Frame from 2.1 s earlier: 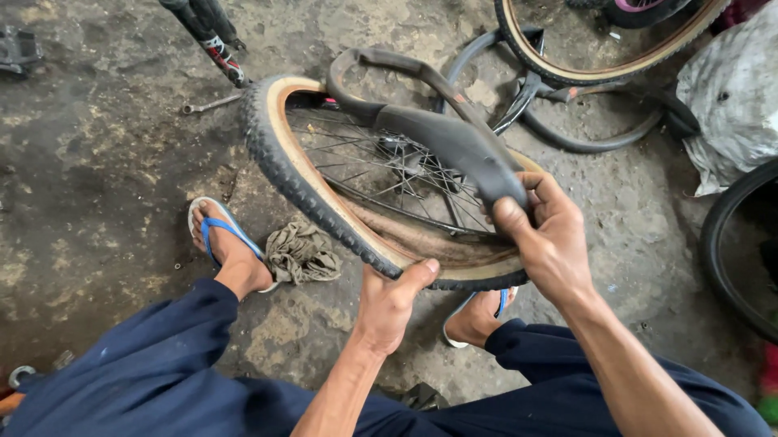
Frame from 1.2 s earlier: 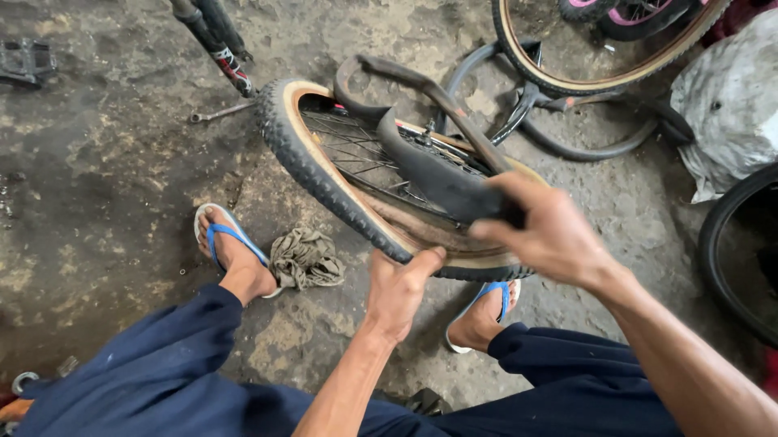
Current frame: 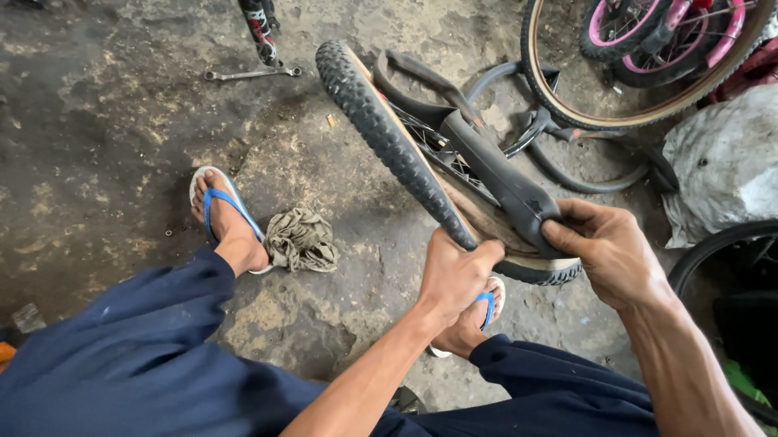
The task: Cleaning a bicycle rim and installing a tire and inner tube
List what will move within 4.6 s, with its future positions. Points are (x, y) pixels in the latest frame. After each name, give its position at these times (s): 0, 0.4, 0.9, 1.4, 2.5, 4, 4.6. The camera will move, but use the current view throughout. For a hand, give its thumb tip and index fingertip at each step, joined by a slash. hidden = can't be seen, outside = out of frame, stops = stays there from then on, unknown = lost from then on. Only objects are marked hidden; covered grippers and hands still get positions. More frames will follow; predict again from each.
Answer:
bicycle wheel with tan-wall tire: (432, 170) (442, 157) (445, 166) (444, 162) (441, 168) (424, 197) (446, 156)
dark inner tube with orange patch: (462, 140) (471, 130) (475, 145) (473, 135) (453, 139) (433, 160) (451, 122)
left hand: (491, 251)/(490, 266) (491, 243)/(503, 242) (487, 248)/(497, 246) (501, 251)/(501, 255) (480, 269)/(490, 261) (432, 295)/(436, 286) (442, 204)/(442, 186)
right hand: (547, 234)/(538, 210) (543, 238)/(538, 218) (550, 236)/(539, 223) (542, 229)/(541, 222) (532, 261)/(515, 244) (463, 298)/(466, 257) (515, 214)/(515, 180)

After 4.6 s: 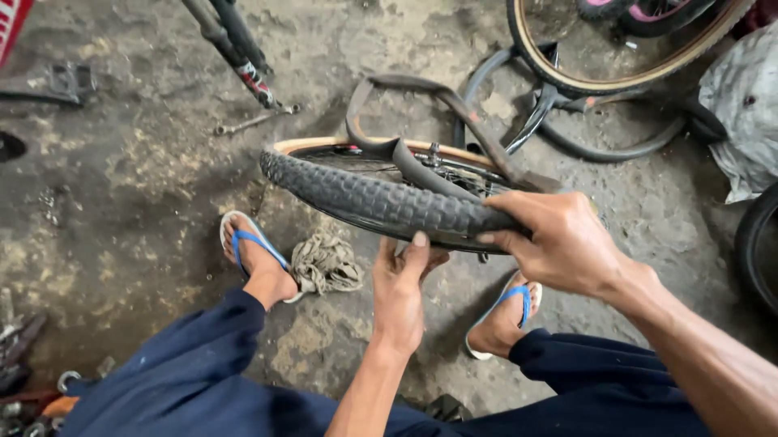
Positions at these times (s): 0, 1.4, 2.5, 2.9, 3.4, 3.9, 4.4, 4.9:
bicycle wheel with tan-wall tire: (419, 194) (420, 178) (426, 170) (426, 174) (425, 194) (403, 248) (401, 247) (410, 239)
dark inner tube with orange patch: (416, 164) (422, 137) (448, 105) (444, 107) (426, 153) (380, 207) (375, 205) (394, 190)
left hand: (423, 241)/(424, 221) (433, 246)/(410, 234) (443, 211)/(458, 205) (452, 222)/(469, 208) (415, 280)/(397, 249) (385, 330)/(385, 336) (399, 351)/(405, 350) (418, 330)/(415, 314)
right hand: (495, 240)/(487, 208) (492, 210)/(483, 168) (499, 188)/(496, 143) (499, 197)/(496, 149) (484, 243)/(472, 191) (430, 342)/(421, 321) (440, 321)/(434, 294) (460, 272)/(453, 259)

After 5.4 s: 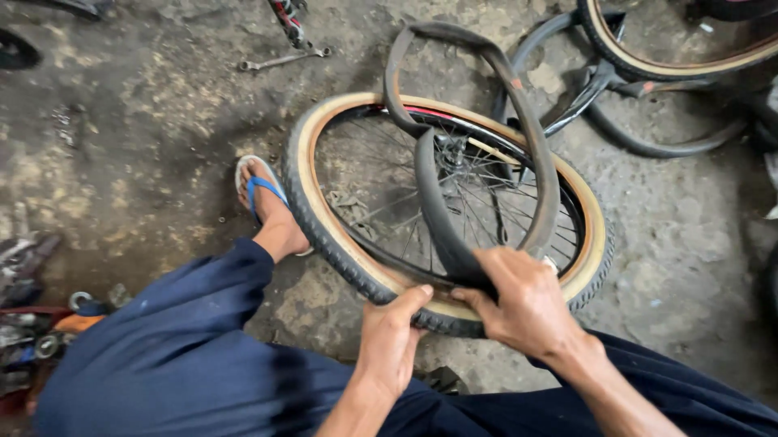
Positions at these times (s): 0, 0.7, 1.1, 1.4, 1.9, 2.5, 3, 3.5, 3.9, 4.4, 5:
bicycle wheel with tan-wall tire: (450, 209) (437, 196) (465, 184) (487, 170) (488, 157) (474, 156) (477, 158) (476, 154) (479, 165) (489, 177) (472, 189)
dark inner tube with orange patch: (428, 152) (438, 141) (487, 126) (528, 119) (525, 117) (529, 116) (527, 121) (528, 117) (519, 125) (514, 133) (491, 142)
left hand: (422, 293)/(427, 286) (429, 290)/(431, 287) (475, 266)/(475, 263) (498, 239)/(496, 230) (537, 222)/(536, 225) (552, 223)/(553, 229) (559, 242)/(563, 249) (561, 247)/(562, 265) (557, 267)/(563, 270) (526, 296)/(528, 284) (484, 321)/(486, 305)
right hand: (464, 294)/(469, 262) (460, 282)/(475, 255) (538, 231)/(530, 213) (614, 225)/(600, 208) (581, 215)/(577, 201) (587, 221)/(596, 212) (607, 244)/(595, 218) (605, 259)/(605, 246) (594, 264)/(601, 257) (567, 286)/(565, 276) (521, 305)/(512, 287)

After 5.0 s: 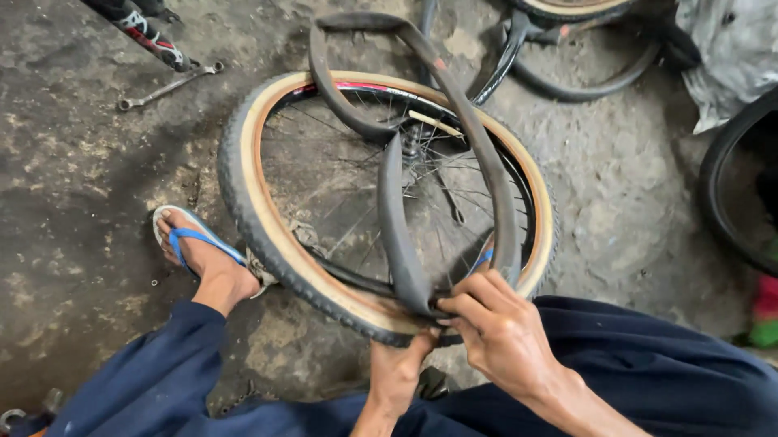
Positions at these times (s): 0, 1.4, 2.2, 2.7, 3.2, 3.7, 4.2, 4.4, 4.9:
dark inner tube with orange patch: (393, 155) (387, 183) (370, 188) (368, 195) (374, 200) (370, 198) (309, 214) (303, 202) (296, 180)
left hand: (432, 336)/(432, 318) (416, 341)/(422, 330) (396, 342)/(399, 345) (362, 319)/(368, 313) (372, 313)/(372, 308) (364, 323)/(369, 311) (350, 342)/(370, 309) (355, 345)/(364, 322) (310, 326)/(314, 312)
right hand: (459, 321)/(445, 308) (436, 326)/(431, 317) (442, 313)/(431, 295) (446, 302)/(429, 292) (452, 316)/(430, 295) (440, 324)/(425, 292) (443, 322)/(435, 304) (443, 329)/(432, 311) (406, 329)/(400, 319)

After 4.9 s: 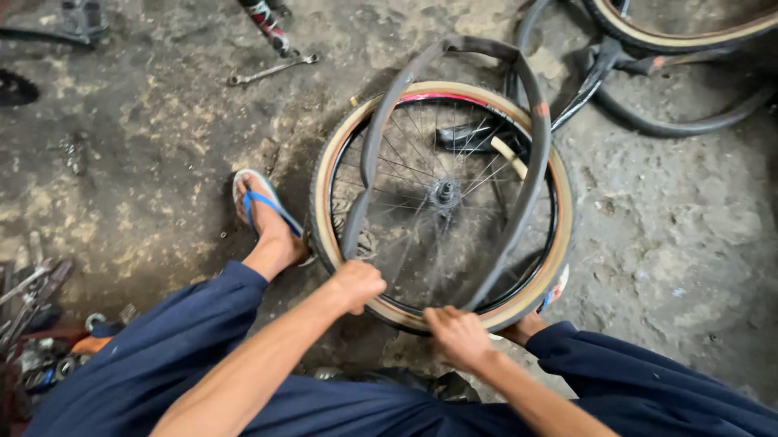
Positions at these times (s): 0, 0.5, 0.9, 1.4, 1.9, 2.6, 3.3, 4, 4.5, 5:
bicycle wheel with tan-wall tire: (442, 204) (439, 206) (438, 205) (436, 206) (433, 206) (437, 208) (434, 205) (436, 205) (431, 208) (427, 209)
dark inner tube with orange patch: (368, 170) (364, 163) (367, 158) (415, 112) (405, 110) (475, 101) (502, 100) (543, 111) (543, 129) (573, 151)
left hand: (353, 305)/(359, 294) (401, 331)/(414, 317) (387, 330)/(395, 322) (327, 285)/(339, 274) (390, 336)/(402, 318) (336, 298)/(345, 287) (367, 324)/(392, 299) (351, 319)/(361, 305) (333, 302)/(345, 290) (326, 293)/(341, 285)
right hand: (441, 331)/(437, 320) (450, 314)/(456, 302) (466, 333)/(455, 322) (408, 323)/(406, 302) (459, 339)/(453, 316) (462, 330)/(459, 303) (445, 335)/(439, 322) (447, 295)/(447, 284) (553, 157)/(572, 146) (582, 165)/(571, 166)

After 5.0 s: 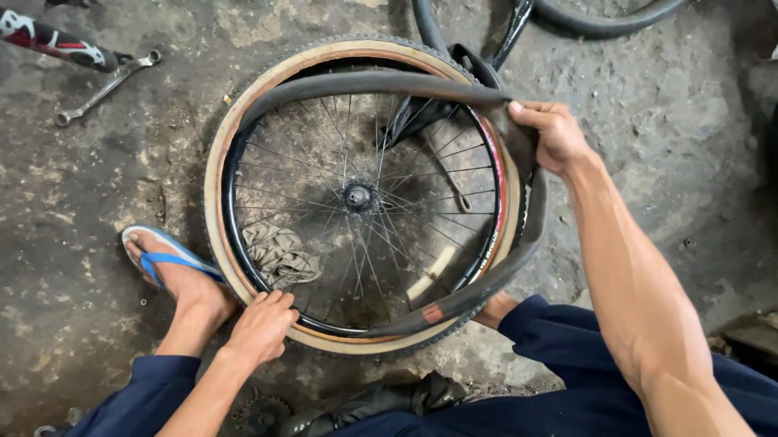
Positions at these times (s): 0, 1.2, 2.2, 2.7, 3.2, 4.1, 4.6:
bicycle wheel with tan-wall tire: (360, 197) (357, 199) (376, 198) (376, 198) (360, 198) (353, 198) (361, 210)
dark inner tube with orange patch: (498, 100) (472, 187) (405, 209) (403, 210) (472, 117) (454, 106) (472, 151)
left hand: (271, 338)/(286, 322) (282, 327)/(292, 319) (411, 226)/(394, 227) (386, 226)/(390, 229) (349, 371)/(348, 337) (351, 347)/(355, 331) (313, 340)/(318, 324)
right hand: (515, 111)/(503, 114) (478, 180)/(471, 183) (415, 220)/(407, 217) (412, 217)/(405, 211) (457, 294)/(441, 280) (444, 331)/(427, 319) (412, 365)/(386, 348)

